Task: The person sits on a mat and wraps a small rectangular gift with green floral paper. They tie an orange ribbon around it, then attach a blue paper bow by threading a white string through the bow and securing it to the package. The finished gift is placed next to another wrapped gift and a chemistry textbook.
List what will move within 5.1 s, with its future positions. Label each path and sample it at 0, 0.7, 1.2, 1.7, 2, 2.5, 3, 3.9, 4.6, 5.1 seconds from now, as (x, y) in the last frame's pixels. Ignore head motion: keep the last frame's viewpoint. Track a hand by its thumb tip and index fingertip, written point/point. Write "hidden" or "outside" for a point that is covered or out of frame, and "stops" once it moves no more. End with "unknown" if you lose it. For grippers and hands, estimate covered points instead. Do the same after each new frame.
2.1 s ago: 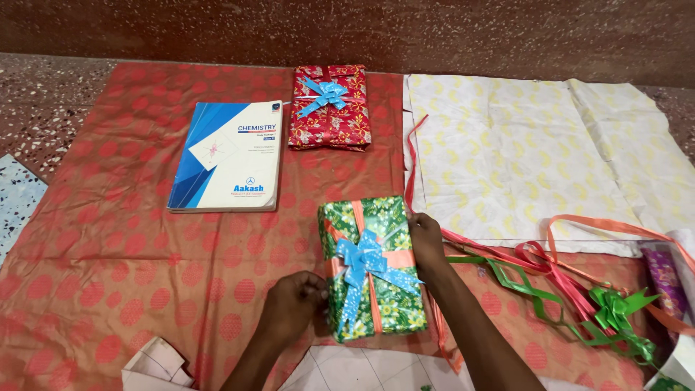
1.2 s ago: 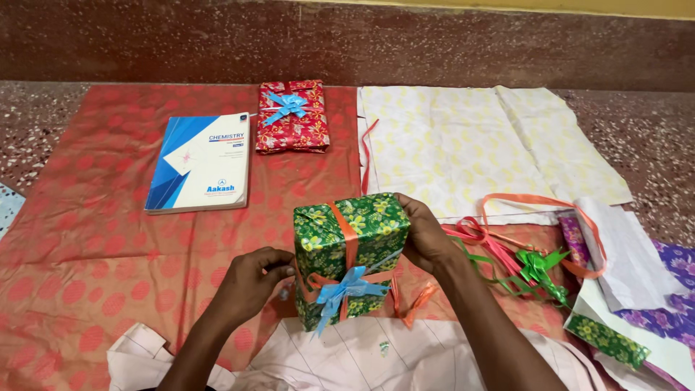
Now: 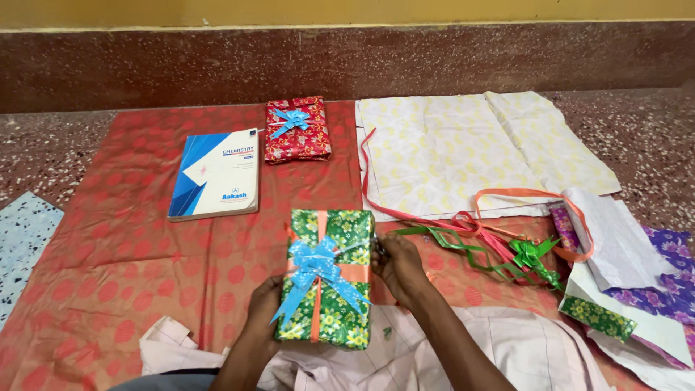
green floral wrapped gift: (327, 278) (334, 304) (337, 307) (337, 305) (337, 305) (337, 302) (340, 302) (339, 290) (347, 303) (349, 312)
blue bow with white string: (316, 263) (325, 287) (333, 300) (332, 292) (339, 292) (342, 291) (343, 291) (334, 291) hidden hidden
left hand: (291, 279)/(299, 277) (260, 284)/(255, 279) (308, 303)/(309, 292) (299, 284)/(300, 284) (299, 284)/(301, 287) (303, 283)/(304, 289) (297, 290)/(299, 291) (300, 280)/(309, 269) (296, 288)/(300, 278) (303, 312)/(311, 306)
right hand: (385, 239)/(381, 243) (413, 284)/(417, 290) (364, 305)/(364, 291) (381, 300)/(380, 302) (384, 300)/(382, 306) (380, 298)/(380, 306) (384, 300)/(383, 308) (382, 298)/(378, 283) (389, 286)/(373, 272) (386, 305)/(374, 297)

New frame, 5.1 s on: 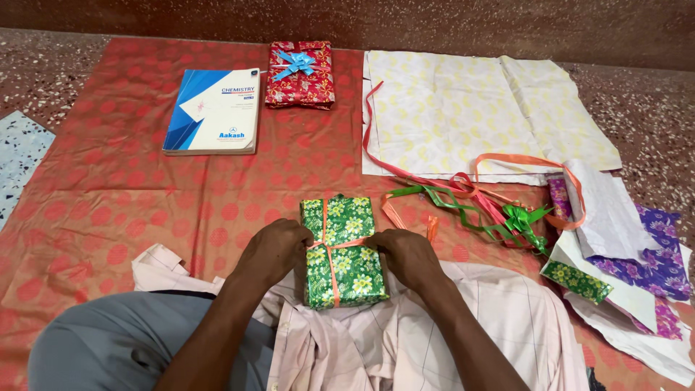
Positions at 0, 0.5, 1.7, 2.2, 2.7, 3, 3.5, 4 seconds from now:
left hand: (299, 248)/(307, 243) (301, 245)/(303, 242) (323, 243)/(321, 231) (338, 245)/(343, 222) (357, 235)/(362, 224) (352, 198)/(358, 188) (314, 250)/(320, 238) (319, 243)/(320, 240)
right hand: (379, 249)/(368, 240) (366, 242)/(367, 243) (336, 249)/(334, 243) (336, 250)/(336, 233) (325, 260)/(325, 250) (328, 250)/(323, 249) (335, 241)/(330, 240) (338, 244)/(336, 233)

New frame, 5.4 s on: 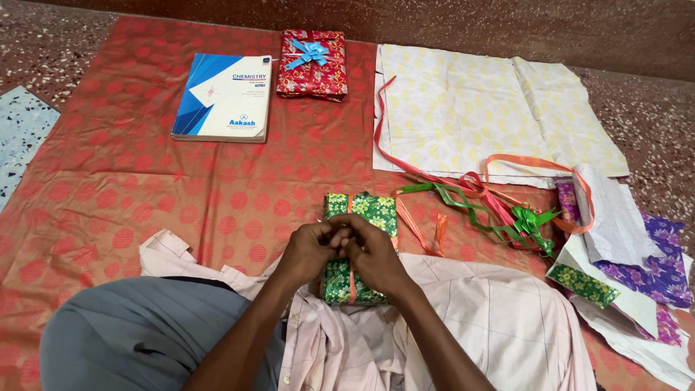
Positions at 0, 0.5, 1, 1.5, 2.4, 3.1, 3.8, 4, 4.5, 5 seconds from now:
left hand: (340, 246)/(346, 242) (343, 251)/(332, 252) (348, 251)/(346, 239) (348, 246)/(349, 244) (343, 241)/(345, 243) (343, 249)/(341, 251) stops
right hand: (347, 242)/(332, 224) (346, 239)/(327, 200) (337, 218)/(312, 177) (341, 265)/(357, 224) (371, 243)/(368, 242) (386, 234)/(386, 231) (386, 234)/(390, 222) (374, 244)/(377, 228) (369, 247)/(372, 241) (361, 272)/(360, 244)

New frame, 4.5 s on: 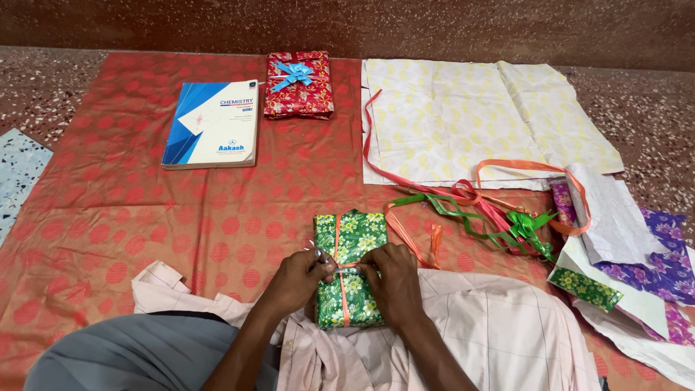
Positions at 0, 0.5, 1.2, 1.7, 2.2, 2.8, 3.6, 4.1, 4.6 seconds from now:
right hand: (360, 267)/(364, 261) (354, 293)/(352, 265) (383, 258)/(380, 250) (402, 253)/(401, 251) (397, 242)/(392, 247) (342, 252)/(339, 255) (363, 235)/(363, 238) (375, 233)/(375, 237) (354, 269)/(353, 259)

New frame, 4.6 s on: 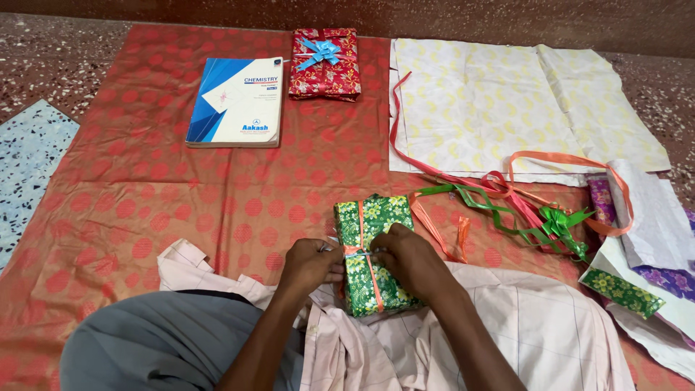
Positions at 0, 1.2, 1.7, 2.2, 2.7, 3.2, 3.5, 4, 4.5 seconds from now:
green floral wrapped gift: (379, 255) (387, 254) (372, 247) (360, 246) (357, 248) (366, 256) (392, 257) (365, 257) (366, 259)
blue bow with white string: hidden hidden (330, 222) (323, 207) (323, 211) (350, 206) (343, 209) (330, 214) (331, 217)
left hand: (343, 248)/(342, 256) (338, 257)/(345, 256) (347, 242)/(345, 243) (349, 232)/(346, 231) (345, 234)/(338, 234) (357, 243)/(350, 237) (363, 246)/(357, 241) (347, 236)/(343, 235) (346, 242)/(343, 237)
right hand: (378, 257)/(376, 247) (346, 259)/(343, 254) (373, 229)/(372, 231) (387, 223)/(387, 226) (378, 227)/(380, 231) (380, 224)/(381, 227) (379, 224)/(377, 227) (378, 231)/(380, 236) (376, 241)/(379, 244)

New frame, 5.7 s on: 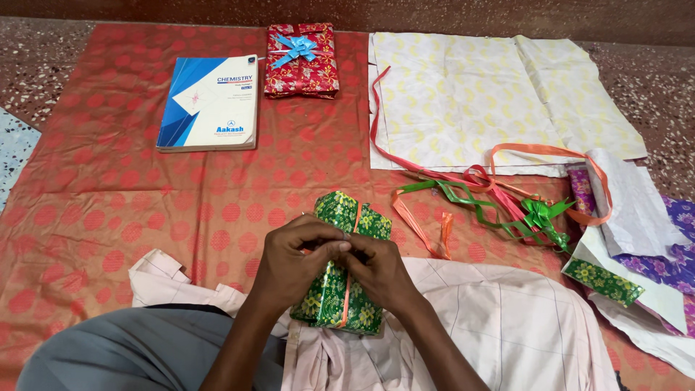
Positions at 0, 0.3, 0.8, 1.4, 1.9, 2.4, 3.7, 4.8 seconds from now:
left hand: (341, 246)/(343, 238) (296, 214)/(298, 207) (332, 263)/(330, 249) (347, 252)/(344, 239) (343, 245)/(344, 236) (346, 248)/(345, 239) (347, 245)/(345, 246) (345, 245)/(344, 246)
right hand: (343, 255)/(335, 249) (336, 255)/(334, 252) (343, 251)/(338, 246) (352, 251)/(346, 244) (351, 251)/(346, 246) (350, 252)/(346, 248) (393, 252)/(395, 245) (374, 269)/(378, 248)

